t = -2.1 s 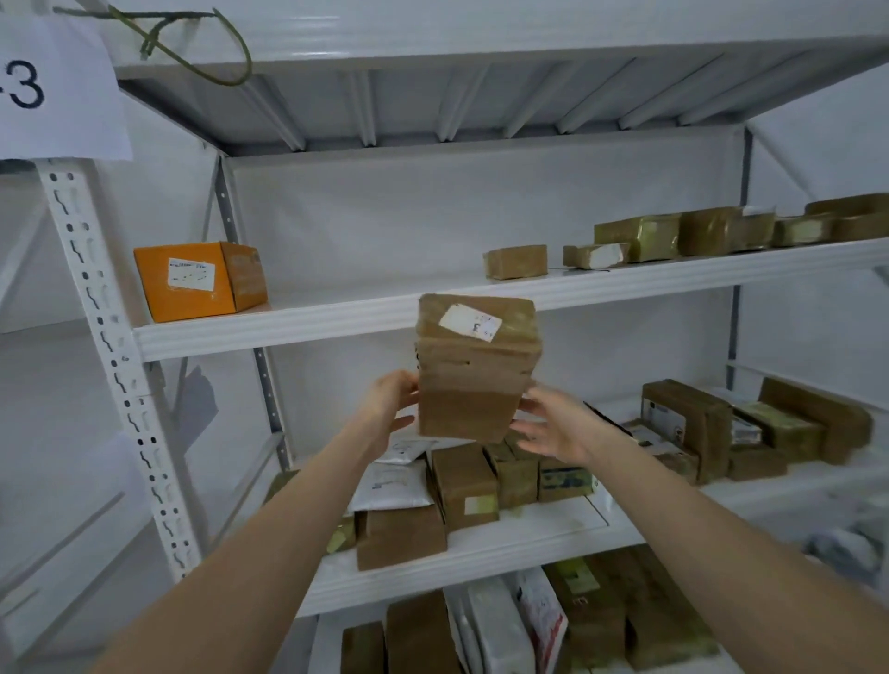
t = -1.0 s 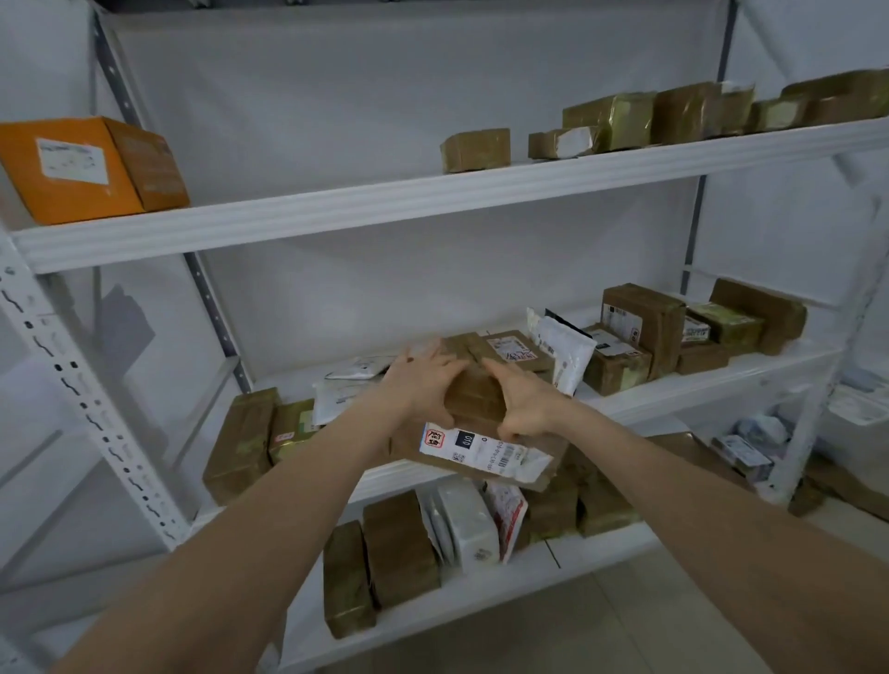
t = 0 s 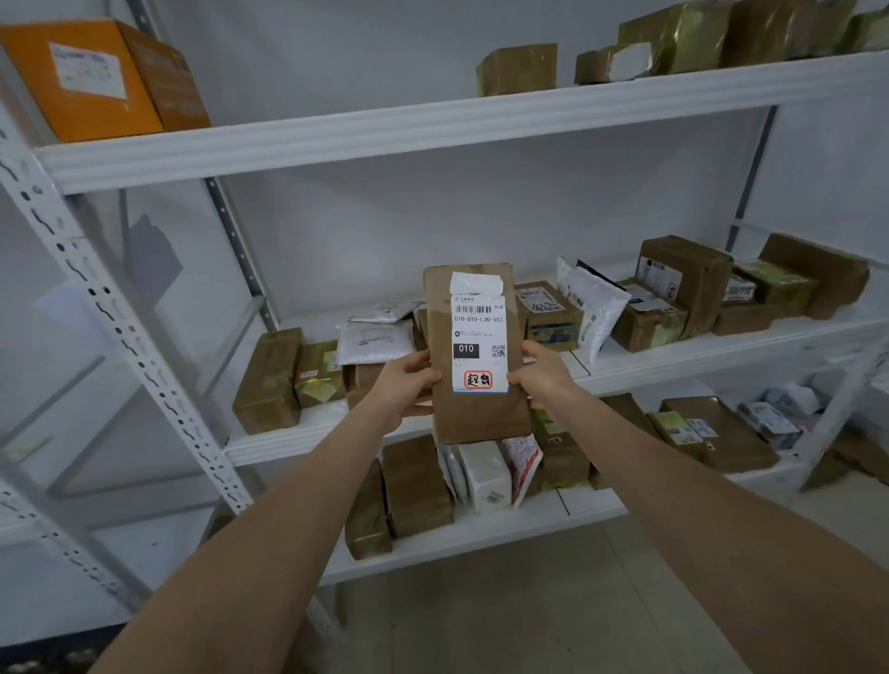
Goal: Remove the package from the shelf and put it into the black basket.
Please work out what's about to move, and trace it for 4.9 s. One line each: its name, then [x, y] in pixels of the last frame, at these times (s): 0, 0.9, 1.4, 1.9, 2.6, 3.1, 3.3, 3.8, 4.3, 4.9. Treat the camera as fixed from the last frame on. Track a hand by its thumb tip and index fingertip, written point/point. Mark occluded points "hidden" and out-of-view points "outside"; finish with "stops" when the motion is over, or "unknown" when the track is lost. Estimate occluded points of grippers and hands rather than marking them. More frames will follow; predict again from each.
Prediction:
long brown cardboard box with white label: [475, 353] [236, 551] outside outside outside outside outside hidden hidden hidden
left hand: [439, 376]/[437, 355] [198, 596]/[201, 575] outside outside outside outside outside [142, 617]/[147, 580] [311, 498]/[315, 458] [436, 389]/[438, 352]
right hand: [506, 377]/[506, 355] [292, 548]/[274, 528] [54, 664]/[44, 652] outside/[42, 639] outside outside outside [193, 580]/[191, 556] [357, 483]/[359, 449] [488, 375]/[486, 343]

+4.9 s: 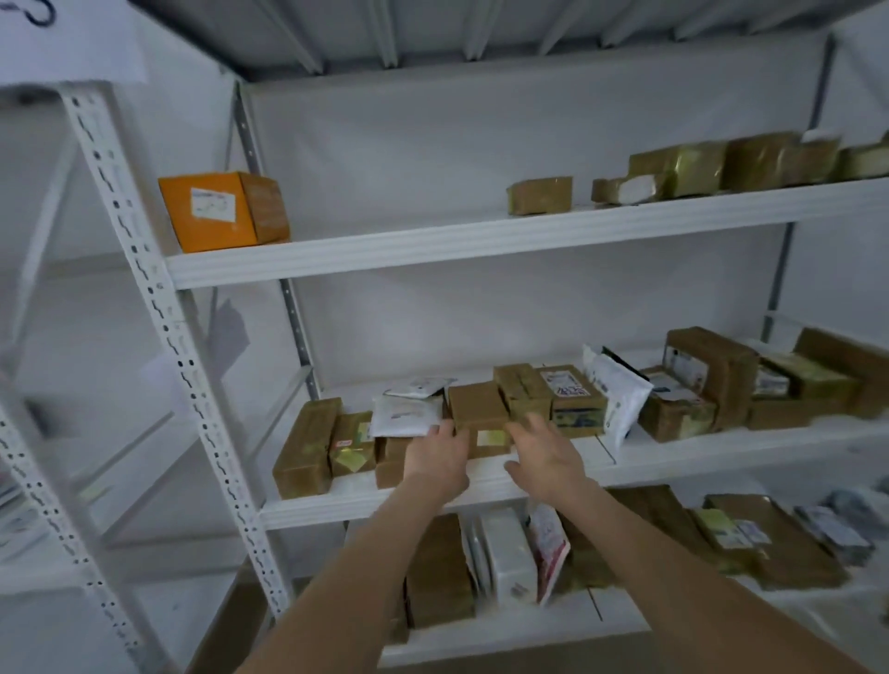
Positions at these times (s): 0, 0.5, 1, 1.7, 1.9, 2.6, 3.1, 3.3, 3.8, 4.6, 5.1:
orange box: [225, 210] [225, 210] [249, 217] [364, 206] [392, 198] [447, 312] [409, 426] [372, 482] [240, 648] outside outside
left hand: [457, 468]/[462, 432] [315, 258]/[314, 232] [195, 176]/[168, 143] [284, 139]/[293, 168] [342, 173]/[340, 186] [414, 332]/[407, 322] [382, 451]/[372, 443] [346, 506]/[333, 499] outside outside outside
right hand: [506, 458]/[506, 426] [343, 257]/[355, 220] [220, 210]/[256, 153] [367, 123]/[382, 160] [410, 175]/[420, 182] [466, 329]/[478, 315] [429, 443]/[438, 430] [392, 490]/[398, 480] [262, 647]/[265, 644] outside outside

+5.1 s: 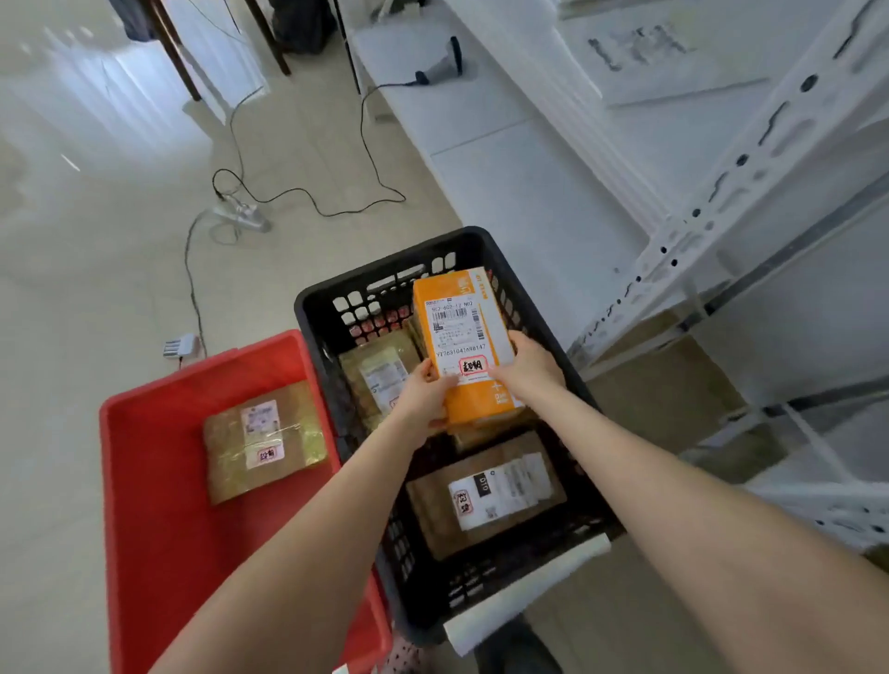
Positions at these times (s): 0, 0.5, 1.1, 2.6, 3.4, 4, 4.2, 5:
orange box: [465, 345] [473, 316] stops
left hand: [456, 375]/[443, 360] [474, 354]/[472, 335] [497, 413]/[508, 359] unknown
right hand: [484, 363]/[497, 339] [489, 374]/[473, 335] [548, 432]/[566, 372] unknown

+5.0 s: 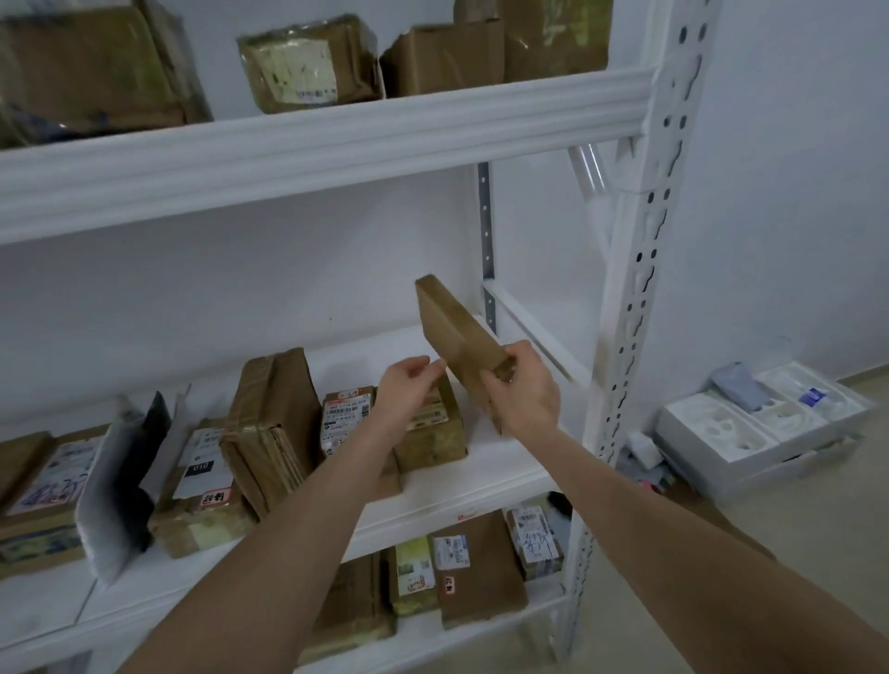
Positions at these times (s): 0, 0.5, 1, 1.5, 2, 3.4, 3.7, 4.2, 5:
flat brown cardboard box: [463, 341] [396, 342] [432, 380] [423, 352] [379, 400] outside outside outside outside
left hand: [444, 358]/[433, 361] [400, 379]/[388, 369] [386, 374]/[388, 342] [369, 321]/[326, 279] [328, 430]/[316, 407] outside outside unknown
right hand: [483, 366]/[499, 358] [444, 416]/[451, 395] [456, 359]/[487, 285] [463, 350]/[468, 342] [418, 411]/[425, 391] outside outside outside outside

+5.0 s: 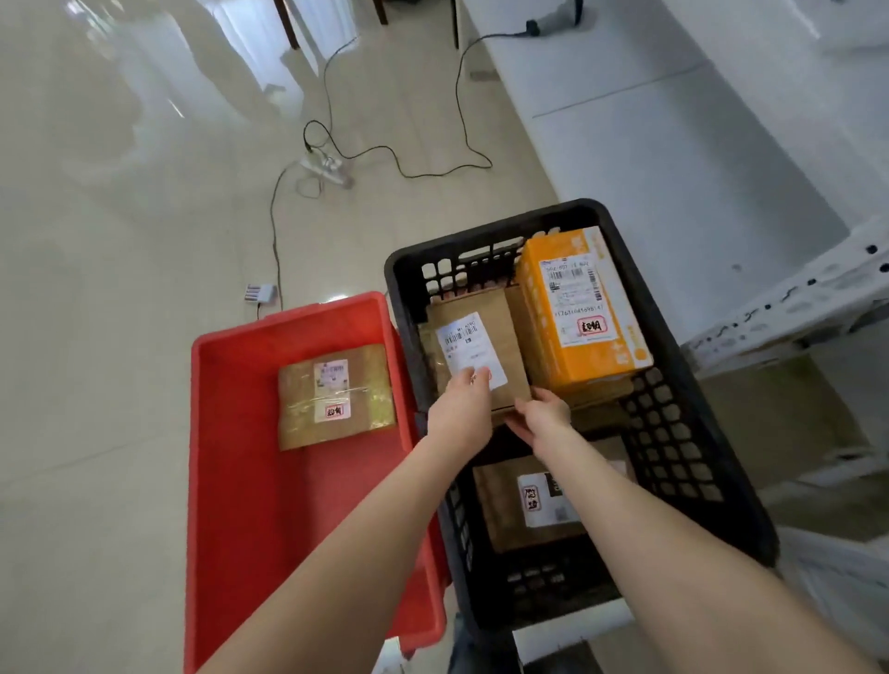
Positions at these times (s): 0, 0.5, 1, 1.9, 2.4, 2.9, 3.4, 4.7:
left hand: [471, 409]/[480, 369] [472, 426]/[475, 392] [566, 427]/[587, 386] unknown
right hand: [515, 403]/[522, 389] [522, 417]/[541, 395] [662, 458]/[686, 415] unknown

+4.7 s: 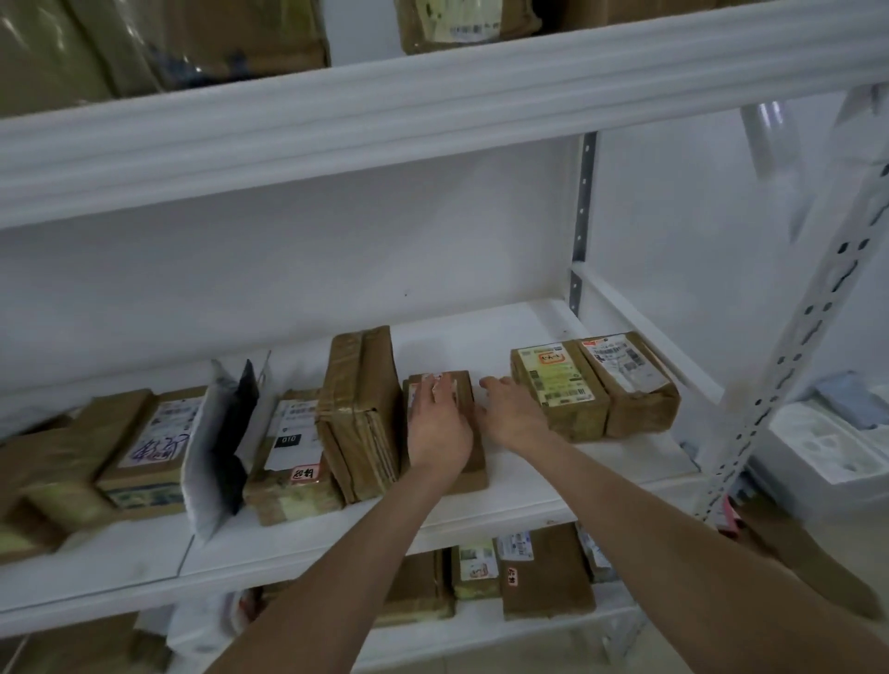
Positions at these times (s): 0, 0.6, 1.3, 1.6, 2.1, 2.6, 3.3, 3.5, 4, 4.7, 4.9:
small parcel with barcode label: [433, 393] [463, 376] [545, 365] stops
large square brown box: [361, 410] [361, 410] [361, 410] [361, 410] [372, 409] [386, 385] [391, 370] [388, 374] [392, 383] [278, 524] [183, 619]
left hand: [452, 409]/[442, 374] [444, 402]/[421, 384] [488, 426]/[481, 390] [459, 404]/[461, 366] [348, 395]/[347, 391] [408, 400]/[423, 368] [333, 406]/[318, 385] [328, 417]/[312, 382] [324, 420]/[315, 389] [177, 636]/[164, 578] outside
right hand: [473, 398]/[481, 382] [488, 406]/[501, 388] [577, 365]/[574, 361] [494, 370]/[492, 350] [371, 394]/[397, 370] [409, 355]/[430, 382] [440, 381]/[451, 374] [441, 391]/[456, 376] [442, 411]/[453, 385] [333, 545]/[360, 499] [223, 643]/[263, 588]

